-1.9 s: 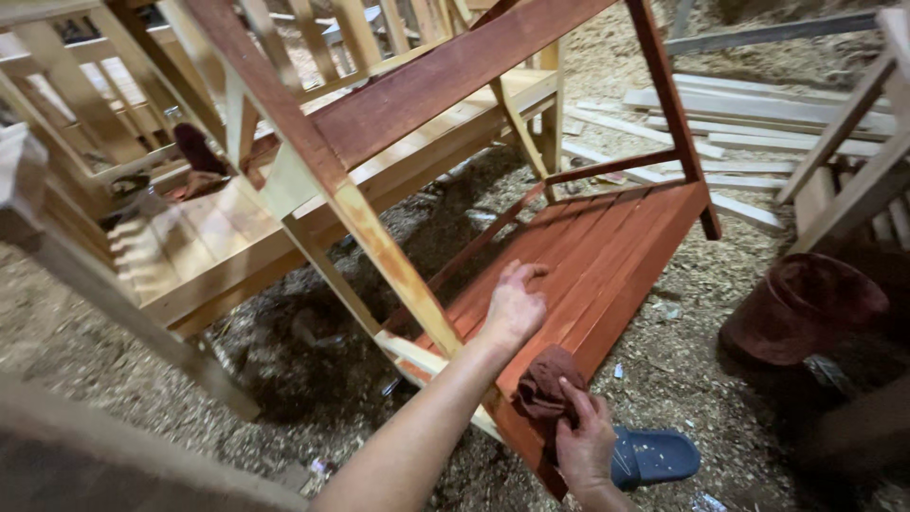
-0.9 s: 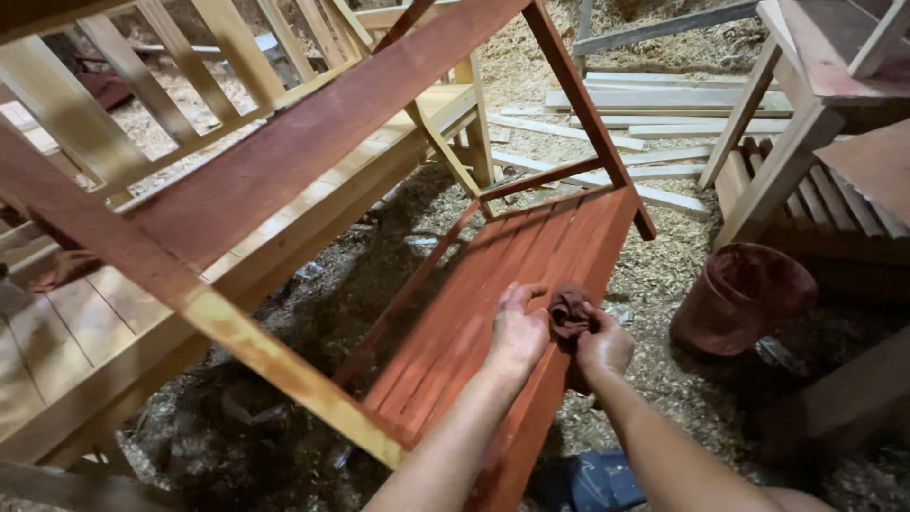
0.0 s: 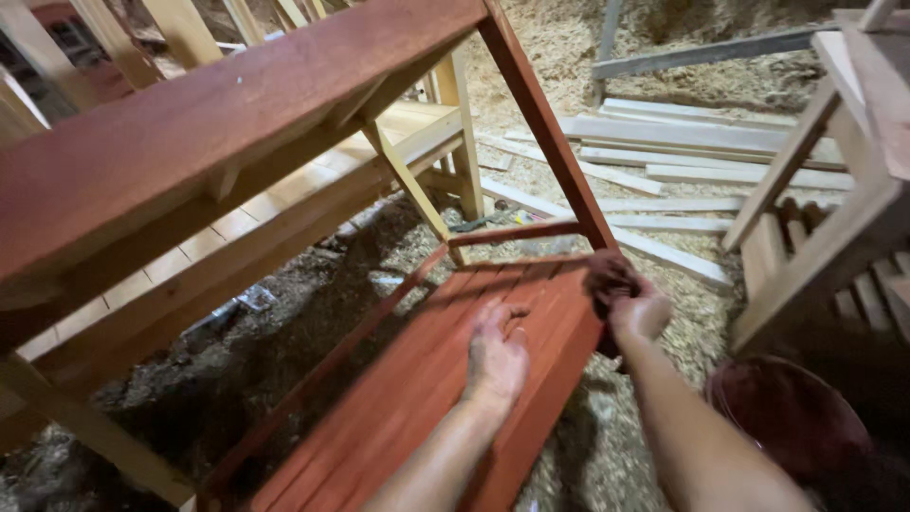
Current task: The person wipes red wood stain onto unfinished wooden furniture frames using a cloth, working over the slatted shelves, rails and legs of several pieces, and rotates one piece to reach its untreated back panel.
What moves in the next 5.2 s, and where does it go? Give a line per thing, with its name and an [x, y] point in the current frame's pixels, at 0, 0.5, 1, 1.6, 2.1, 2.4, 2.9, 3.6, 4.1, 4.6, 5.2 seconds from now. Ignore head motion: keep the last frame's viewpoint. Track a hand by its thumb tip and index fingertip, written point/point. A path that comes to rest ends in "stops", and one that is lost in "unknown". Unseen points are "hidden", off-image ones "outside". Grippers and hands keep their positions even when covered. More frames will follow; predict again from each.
red-stained wiping cloth: [609, 284] [576, 282] [551, 345] outside outside outside outside outside outside [225, 204] outside
left hand: [517, 332]/[520, 314] [437, 352]/[430, 318] [325, 391]/[352, 350] [369, 417]/[367, 398] [299, 459]/[336, 407] outside/[205, 489] outside outside outside unknown
right hand: [624, 287]/[631, 273] [587, 288]/[586, 269] [568, 345]/[569, 335] outside outside outside outside outside/[17, 419] outside [254, 182]/[260, 162] outside

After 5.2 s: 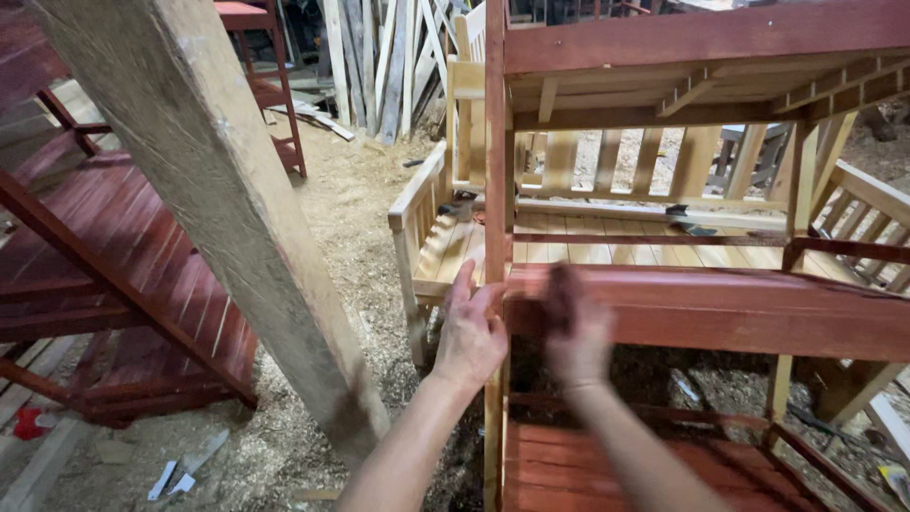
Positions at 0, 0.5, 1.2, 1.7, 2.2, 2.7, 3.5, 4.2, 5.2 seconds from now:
red-stained wiping cloth: [559, 302] [555, 306] outside outside [596, 320] [501, 325] [494, 246] [490, 387] [493, 331]
left hand: [492, 322]/[504, 286] [503, 332]/[516, 295] [642, 333]/[663, 302] [599, 319]/[618, 290] [533, 332]/[546, 301] [499, 349]/[482, 298] [518, 276]/[501, 236] [505, 428]/[501, 388] [502, 387]/[512, 340]
right hand: [561, 322]/[563, 280] [570, 332]/[558, 313] outside outside [603, 344]/[609, 322] [506, 326]/[504, 311] [590, 275]/[568, 285] [587, 318]/[570, 325] [583, 330]/[567, 339]

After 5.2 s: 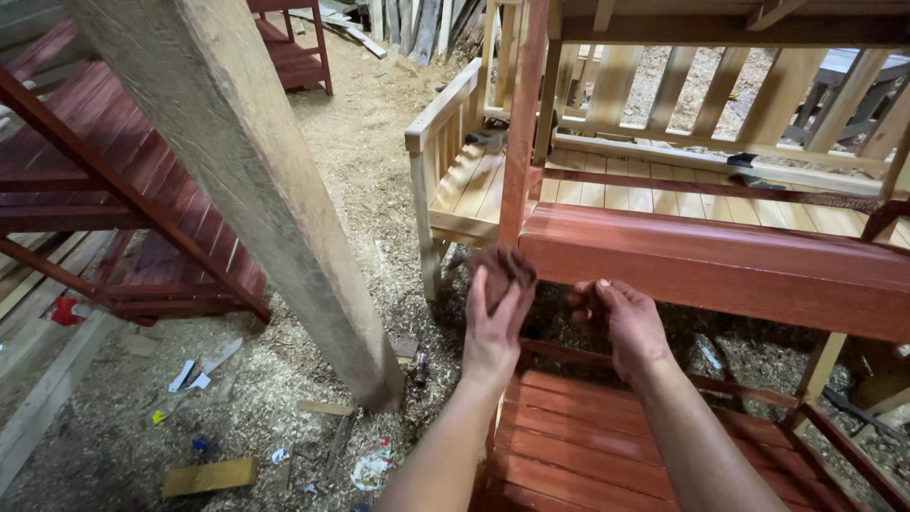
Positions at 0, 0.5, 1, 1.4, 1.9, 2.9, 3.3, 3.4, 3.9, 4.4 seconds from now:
red-stained wiping cloth: [502, 273] [498, 273] [500, 309] [489, 386] [493, 383] [484, 405] [483, 397] [484, 392] [475, 428] [469, 482]
left hand: [505, 332]/[521, 285] [510, 304]/[513, 276] [512, 342]/[505, 315] [492, 421]/[495, 392] [491, 420]/[493, 386] [483, 427]/[487, 406] [481, 432]/[488, 404] [484, 428]/[489, 398] [481, 471]/[484, 438] outside/[478, 490]
right hand: [602, 282]/[582, 290] [583, 285]/[564, 294] [551, 307]/[531, 316] [555, 322]/[537, 329] [548, 327]/[530, 336] [530, 312]/[510, 320] [546, 328]/[525, 338] [553, 343]/[532, 351] [568, 390]/[548, 397] [567, 423]/[550, 430]

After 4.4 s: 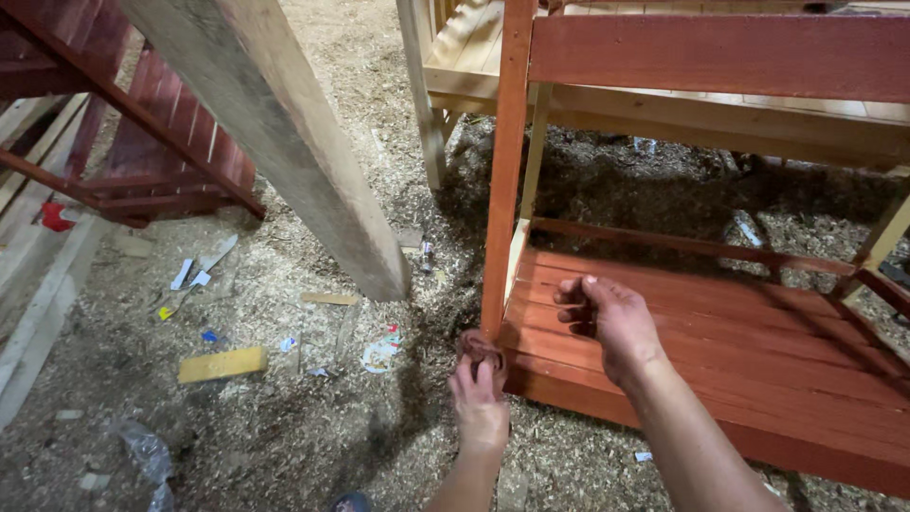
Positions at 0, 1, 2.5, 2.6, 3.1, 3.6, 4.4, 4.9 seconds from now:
red-stained wiping cloth: [481, 354] [518, 418] [550, 149] [556, 128] outside outside [492, 20] outside
left hand: [495, 400]/[490, 361] [488, 402]/[480, 399] [507, 106]/[494, 133] [510, 79]/[497, 104] outside outside [523, 40]/[493, 14] outside
right hand: [590, 281]/[570, 291] [609, 323]/[584, 333] [829, 3]/[769, 31] outside outside outside outside outside

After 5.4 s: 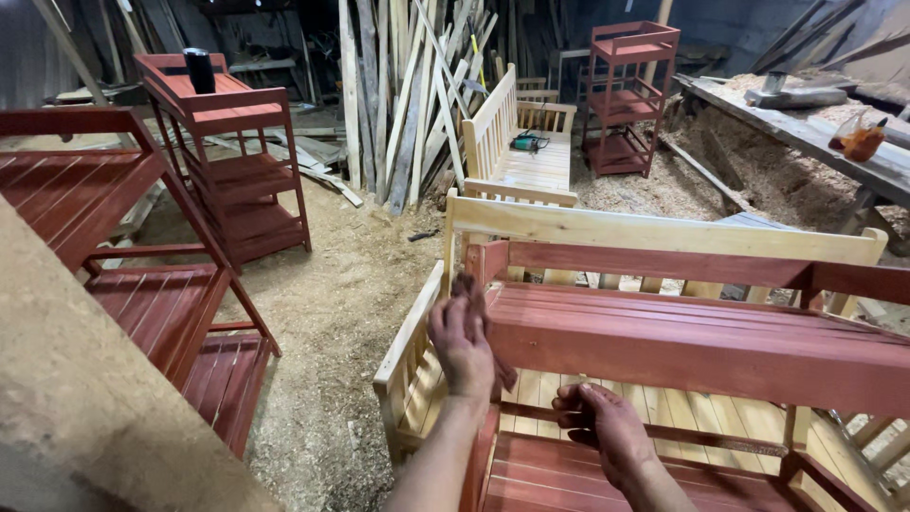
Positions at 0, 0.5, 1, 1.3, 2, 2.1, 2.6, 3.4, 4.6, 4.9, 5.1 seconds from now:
red-stained wiping cloth: [472, 313] [489, 245] [484, 255] [470, 258] [463, 253] [464, 255] [459, 293] [466, 386] [476, 382] stops
left hand: [478, 313]/[474, 292] [506, 266]/[503, 238] [488, 248]/[486, 223] [479, 278]/[481, 251] [493, 282]/[489, 265] [506, 270]/[497, 253] [485, 320]/[492, 300] [491, 417]/[489, 405] [496, 414]/[493, 399] [494, 413]/[491, 395] [503, 401]/[493, 383]
right hand: [591, 386]/[567, 396] [618, 382]/[597, 389] [613, 411]/[592, 418] [620, 421]/[599, 431] [623, 425]/[603, 432] [632, 424]/[612, 431] [616, 430]/[597, 435] [617, 447]/[598, 456] [607, 440]/[589, 449] [619, 446]/[602, 456] [634, 454]/[615, 463]

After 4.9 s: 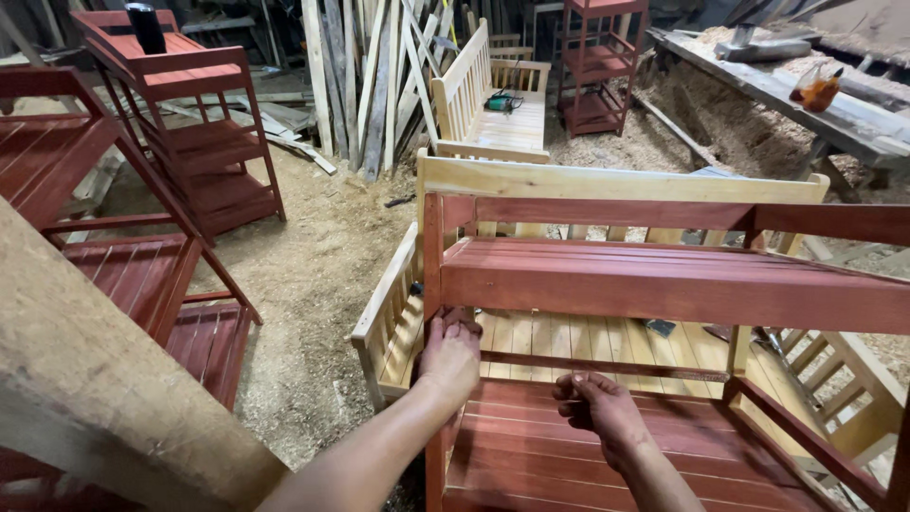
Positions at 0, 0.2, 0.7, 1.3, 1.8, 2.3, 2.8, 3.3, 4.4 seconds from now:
red-stained wiping cloth: [449, 330] [448, 330] [454, 351] [489, 277] [544, 298] [519, 295] [498, 288] [562, 294] [527, 290]
left hand: [468, 355]/[464, 340] [476, 346]/[467, 331] [475, 352]/[470, 346] [513, 309]/[528, 290] [530, 344]/[550, 334] [550, 341]/[567, 326] [500, 325]/[517, 321] [586, 336]/[590, 333] [555, 312]/[560, 289]
right hand: [579, 376]/[564, 386] [593, 381]/[576, 391] [573, 376]/[560, 386] [608, 387]/[591, 395] [629, 378]/[611, 384] [593, 376]/[576, 381] [610, 375]/[590, 380] [606, 370]/[587, 372] [656, 365]/[636, 372]

